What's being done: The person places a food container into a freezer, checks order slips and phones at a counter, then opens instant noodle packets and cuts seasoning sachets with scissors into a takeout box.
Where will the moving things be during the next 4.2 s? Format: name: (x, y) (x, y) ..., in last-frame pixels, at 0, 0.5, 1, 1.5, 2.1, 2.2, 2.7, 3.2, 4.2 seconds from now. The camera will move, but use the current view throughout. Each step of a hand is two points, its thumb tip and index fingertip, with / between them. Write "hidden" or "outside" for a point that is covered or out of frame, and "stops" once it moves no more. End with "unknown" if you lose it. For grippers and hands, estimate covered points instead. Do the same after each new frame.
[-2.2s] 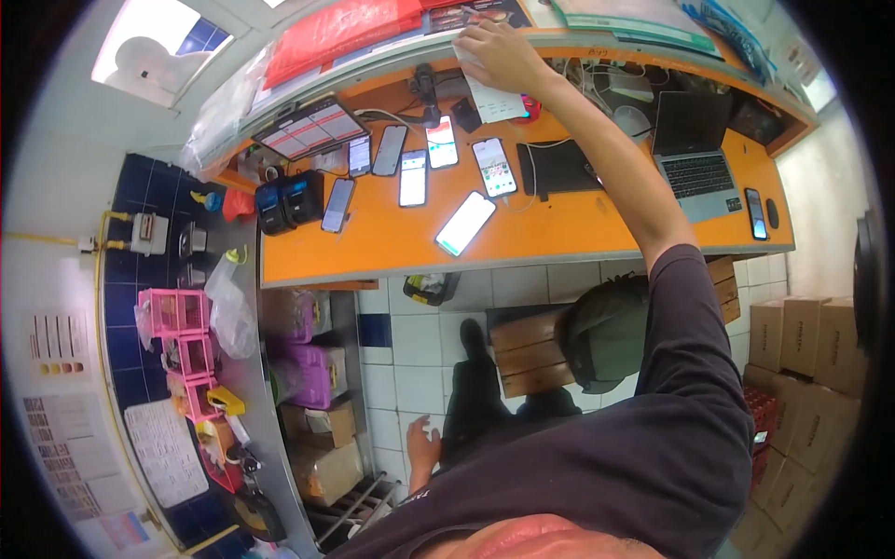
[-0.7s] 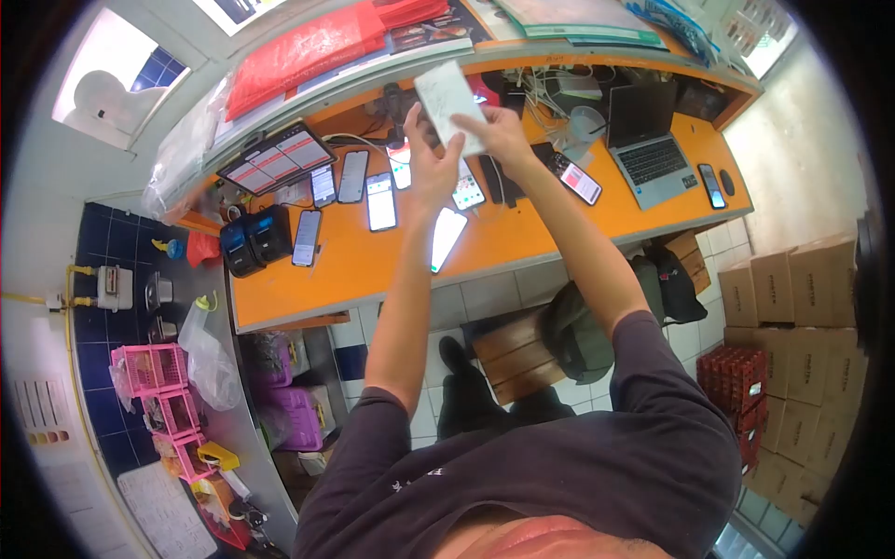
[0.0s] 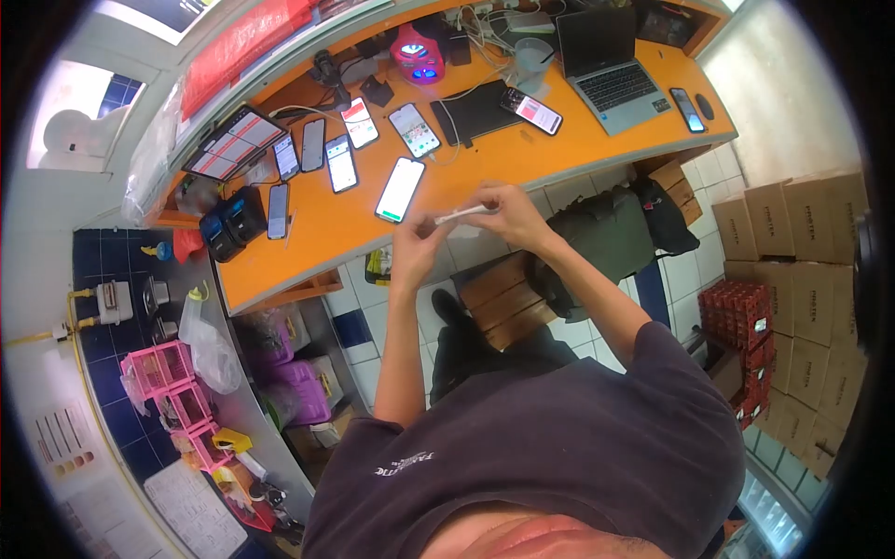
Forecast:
white paper order slip: (461, 218) (450, 236) (545, 472) (493, 503) hidden hidden hidden hidden outside
left hand: (453, 226)/(449, 215) (430, 208)/(438, 201) (499, 386)/(516, 371) (519, 516)/(516, 507) (532, 364)/(534, 350) (494, 288)/(494, 277) outside outside outside
right hand: (468, 223)/(464, 211) (446, 209)/(446, 199) (547, 464)/(551, 467) (492, 504)/(501, 498) (523, 488)/(522, 483) (527, 483)/(527, 478) (500, 463)/(502, 460) (473, 462)/(472, 465) outside

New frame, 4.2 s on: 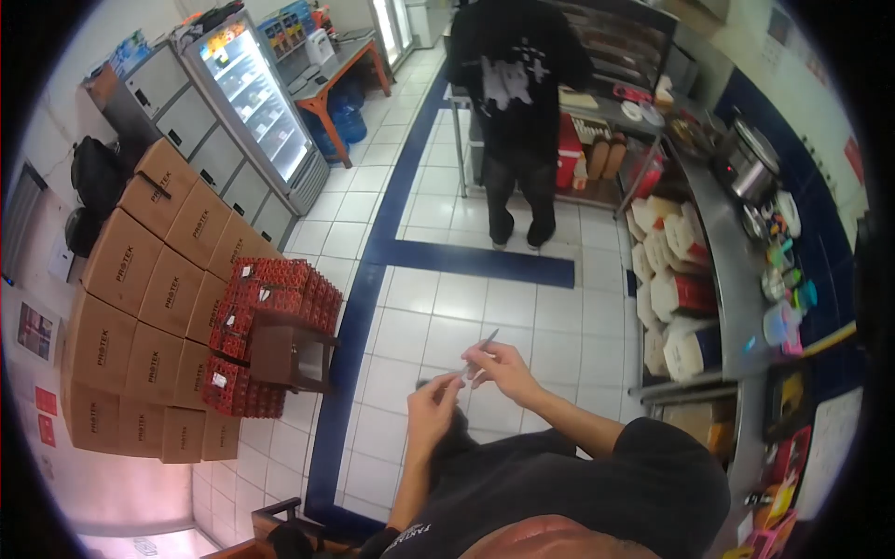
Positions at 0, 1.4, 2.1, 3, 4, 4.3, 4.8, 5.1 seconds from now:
white paper order slip: (473, 366) (390, 82) hidden hidden hidden hidden hidden hidden
left hand: (458, 382)/(458, 376) (387, 81)/(391, 84) (390, 80)/(397, 84) (419, 57)/(420, 60) (505, 34)/(506, 38) (530, 32)/(530, 35) (564, 23)/(565, 24) (557, 22)/(556, 24)
right hand: (474, 351)/(463, 357) (389, 82)/(391, 83) (400, 94)/(398, 99) (442, 58)/(439, 61) (527, 40)/(527, 40) (555, 39)/(555, 41) (587, 21)/(586, 23) (600, 25)/(599, 25)

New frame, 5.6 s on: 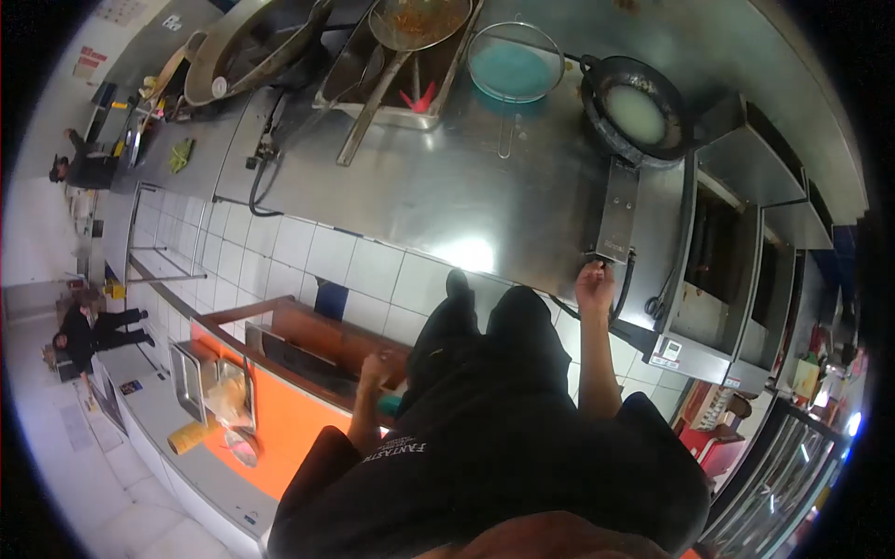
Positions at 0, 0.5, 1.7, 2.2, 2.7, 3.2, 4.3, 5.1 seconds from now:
large wire skimmer with steel handle: (399, 60) (399, 60) (399, 60) (401, 56) (445, 36) (418, 50) hidden hidden
left hand: (390, 355)/(387, 349) (401, 322)/(402, 316) (391, 327)/(392, 323) (346, 281)/(347, 283) (319, 254)/(322, 253) (312, 232)/(312, 236) (615, 437)/(621, 431) (781, 436)/(785, 433)
right hand: (610, 264)/(603, 260) (608, 261)/(596, 266) (590, 264)/(589, 271) (341, 111)/(342, 123) (390, 129)/(404, 110) (377, 136)/(398, 105) (613, 489)/(608, 483) (681, 477)/(677, 473)

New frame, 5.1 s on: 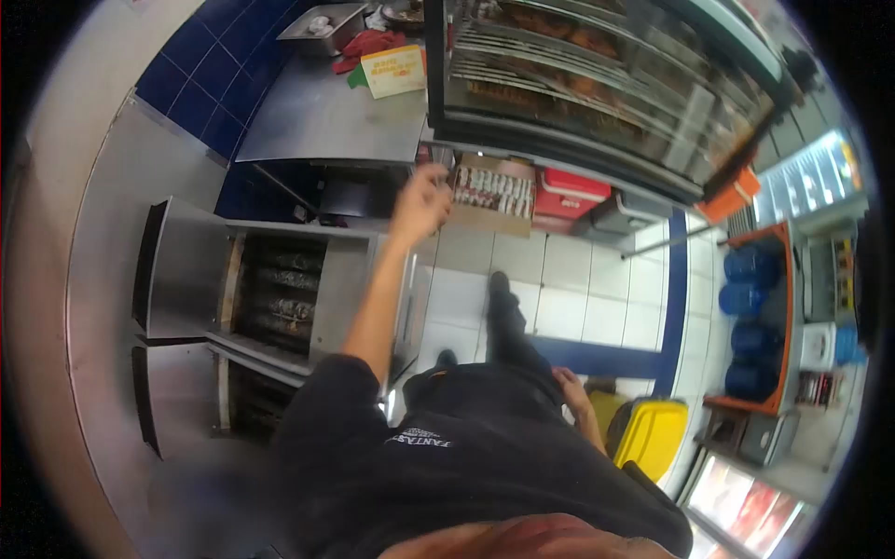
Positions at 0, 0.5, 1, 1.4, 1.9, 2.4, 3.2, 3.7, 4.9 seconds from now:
paper takeout box: (394, 71) (390, 74) (362, 98) (431, 192) (499, 288) (504, 334) outside outside outside
instant noodle packet: hidden hidden hidden hidden hidden hidden (427, 531) outside outside
left hand: (447, 193)/(444, 175) (391, 63)/(380, 61) (344, 90)/(337, 91) (418, 184)/(412, 183) (503, 292)/(497, 294) (508, 352)/(501, 354) outside outside outside
right hand: (554, 370)/(549, 370) (595, 284)/(592, 288) (572, 256)/(571, 263) (530, 224)/(531, 229) (502, 209)/(498, 206) (488, 204)/(482, 192) (422, 516)/(415, 515) outside outside

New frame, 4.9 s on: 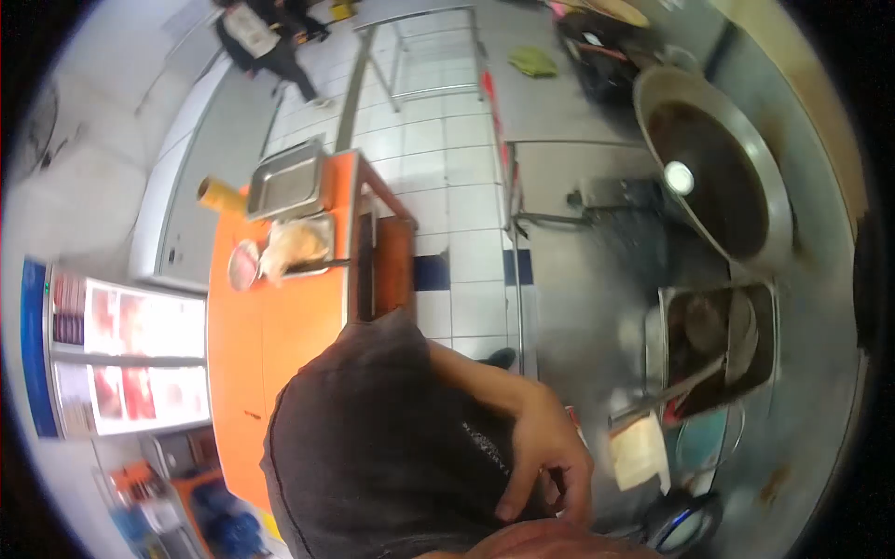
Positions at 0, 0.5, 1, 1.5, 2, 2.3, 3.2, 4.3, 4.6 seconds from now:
paper takeout box: (639, 450) (639, 450) (639, 450) (639, 450) (639, 450) (639, 450) (639, 450) (635, 451) (632, 476)
left hand: (513, 521)/(552, 534) (525, 402)/(538, 393) (564, 408)/(584, 390) (485, 432)/(494, 432) (496, 530)/(499, 526) (487, 544)/(489, 539) outside (392, 465)/(395, 460) (395, 431)/(396, 428)
right hand: (577, 443)/(582, 436) (578, 452)/(578, 449) (497, 494)/(502, 491) (417, 546)/(411, 539) outside unknown

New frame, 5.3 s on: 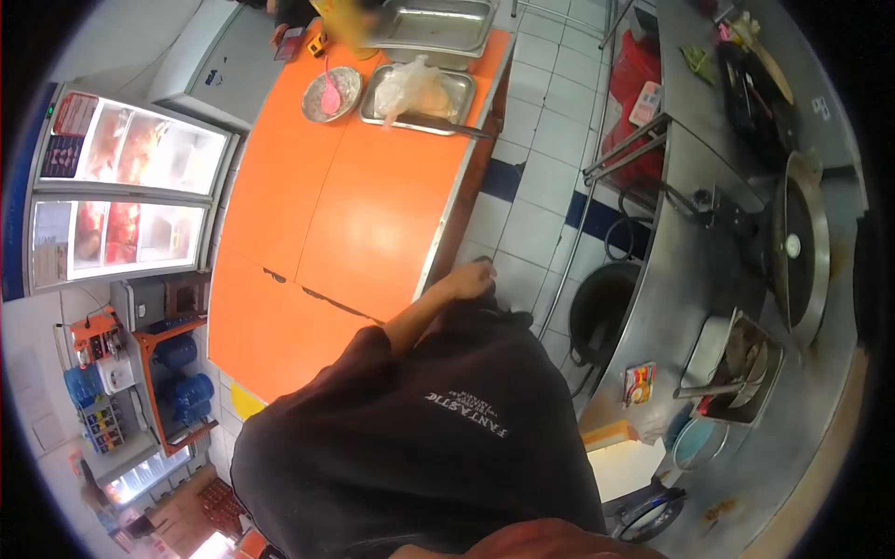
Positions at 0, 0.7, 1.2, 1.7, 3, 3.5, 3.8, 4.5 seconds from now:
paper takeout box: (618, 461) (557, 227) (553, 164) (599, 178) (585, 437) (593, 445) (592, 438) (602, 446)
black-handled scissors: hidden hidden hidden hidden (516, 519) (525, 543) (541, 502) (566, 476)
left hand: (490, 281)/(493, 273) (522, 193)/(529, 182) (523, 149)/(515, 137) (575, 152)/(573, 148) (613, 434)/(623, 430) (620, 435)/(628, 435) (615, 423)/(627, 423) (636, 404)/(660, 415)
right hand: (583, 442)/(583, 437) (589, 255)/(595, 239) (592, 161)/(582, 157) (635, 196)/(623, 190) (524, 523)/(522, 530) (526, 547)/(525, 544) (546, 507)/(549, 504) (582, 464)/(572, 472)

